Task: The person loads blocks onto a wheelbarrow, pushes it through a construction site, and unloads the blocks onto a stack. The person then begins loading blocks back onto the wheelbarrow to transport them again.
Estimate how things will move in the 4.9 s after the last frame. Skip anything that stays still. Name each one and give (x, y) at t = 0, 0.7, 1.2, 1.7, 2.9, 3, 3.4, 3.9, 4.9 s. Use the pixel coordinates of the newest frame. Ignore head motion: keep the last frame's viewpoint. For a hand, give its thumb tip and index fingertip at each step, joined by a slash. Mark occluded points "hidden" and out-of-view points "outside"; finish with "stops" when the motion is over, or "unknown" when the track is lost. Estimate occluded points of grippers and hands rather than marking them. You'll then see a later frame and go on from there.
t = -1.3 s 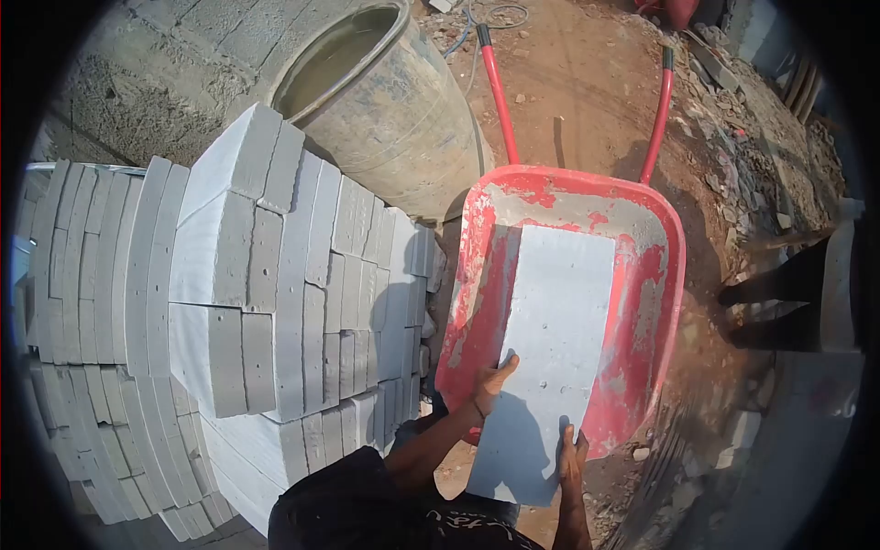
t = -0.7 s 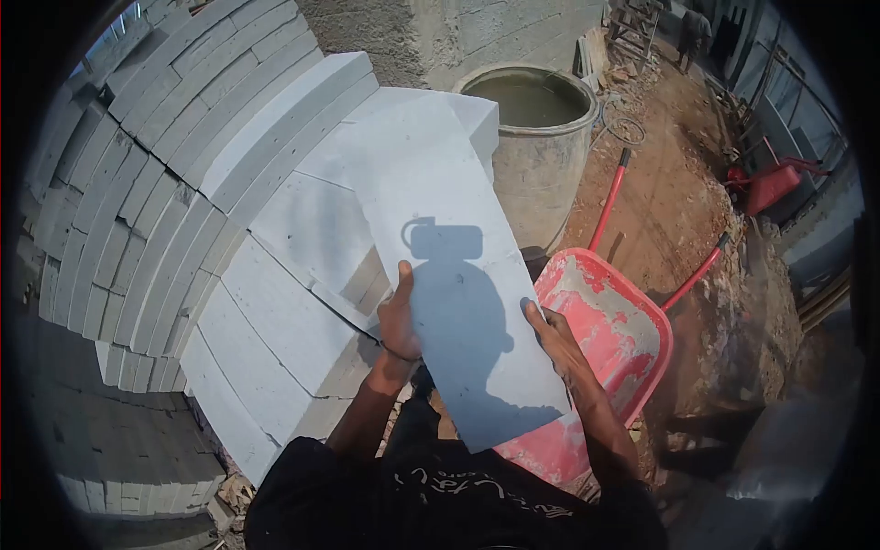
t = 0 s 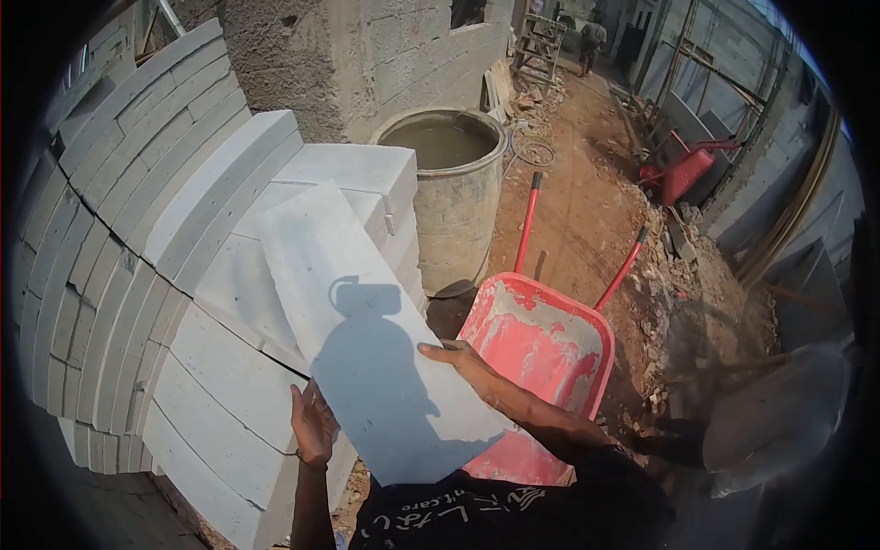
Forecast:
light grey concrete block: (369, 330) (329, 314) (328, 311) (256, 287) (251, 235) (251, 236) (261, 226) (295, 183) (295, 183)
left hand: (291, 387)/(327, 379) (299, 468)/(297, 439) (268, 448)/(266, 411) (173, 397)/(177, 382) (164, 299)/(175, 294) (163, 300)/(174, 297) (174, 285)/(185, 273) unknown
right hand: (425, 346)/(418, 358) (370, 304)/(363, 318) (437, 421)/(409, 366) (281, 416)/(281, 372) (326, 311)/(357, 264) stops

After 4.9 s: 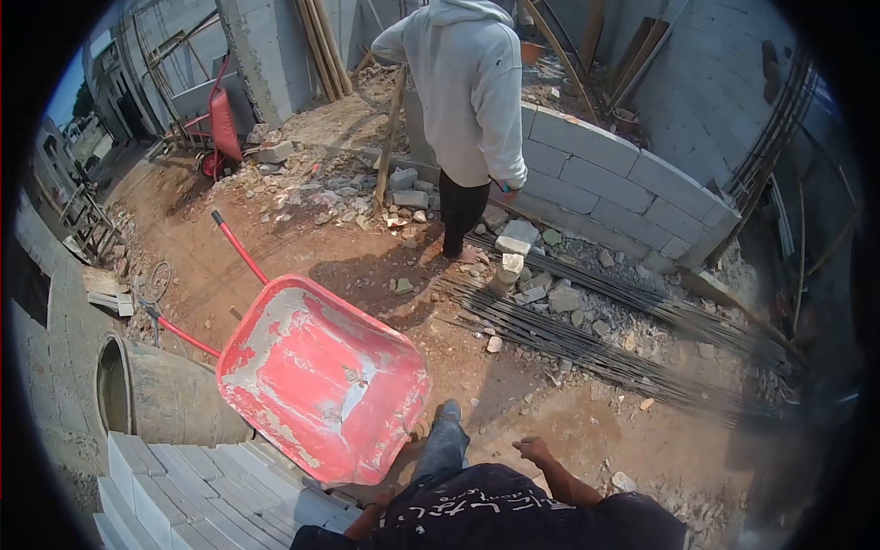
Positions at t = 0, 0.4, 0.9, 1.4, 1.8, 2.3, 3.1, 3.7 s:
red cement-stained wheelbarrow: (323, 378) (323, 378) (323, 378) (323, 378) (323, 378) (323, 378) (323, 378) (199, 302)
left hand: (399, 480)/(397, 486) (399, 361)/(399, 360) (313, 289)/(318, 297) (310, 265)/(311, 272) (271, 257)/(275, 265) (225, 236)/(235, 239) (208, 227)/(216, 226) (215, 226)/(220, 221)
right hand: (511, 444)/(518, 446) (452, 305)/(459, 301) (403, 247)/(410, 246) (310, 183)/(312, 184) (221, 198)/(225, 200) (207, 193)/(209, 197) (142, 282)/(133, 299) (153, 311)/(149, 320)

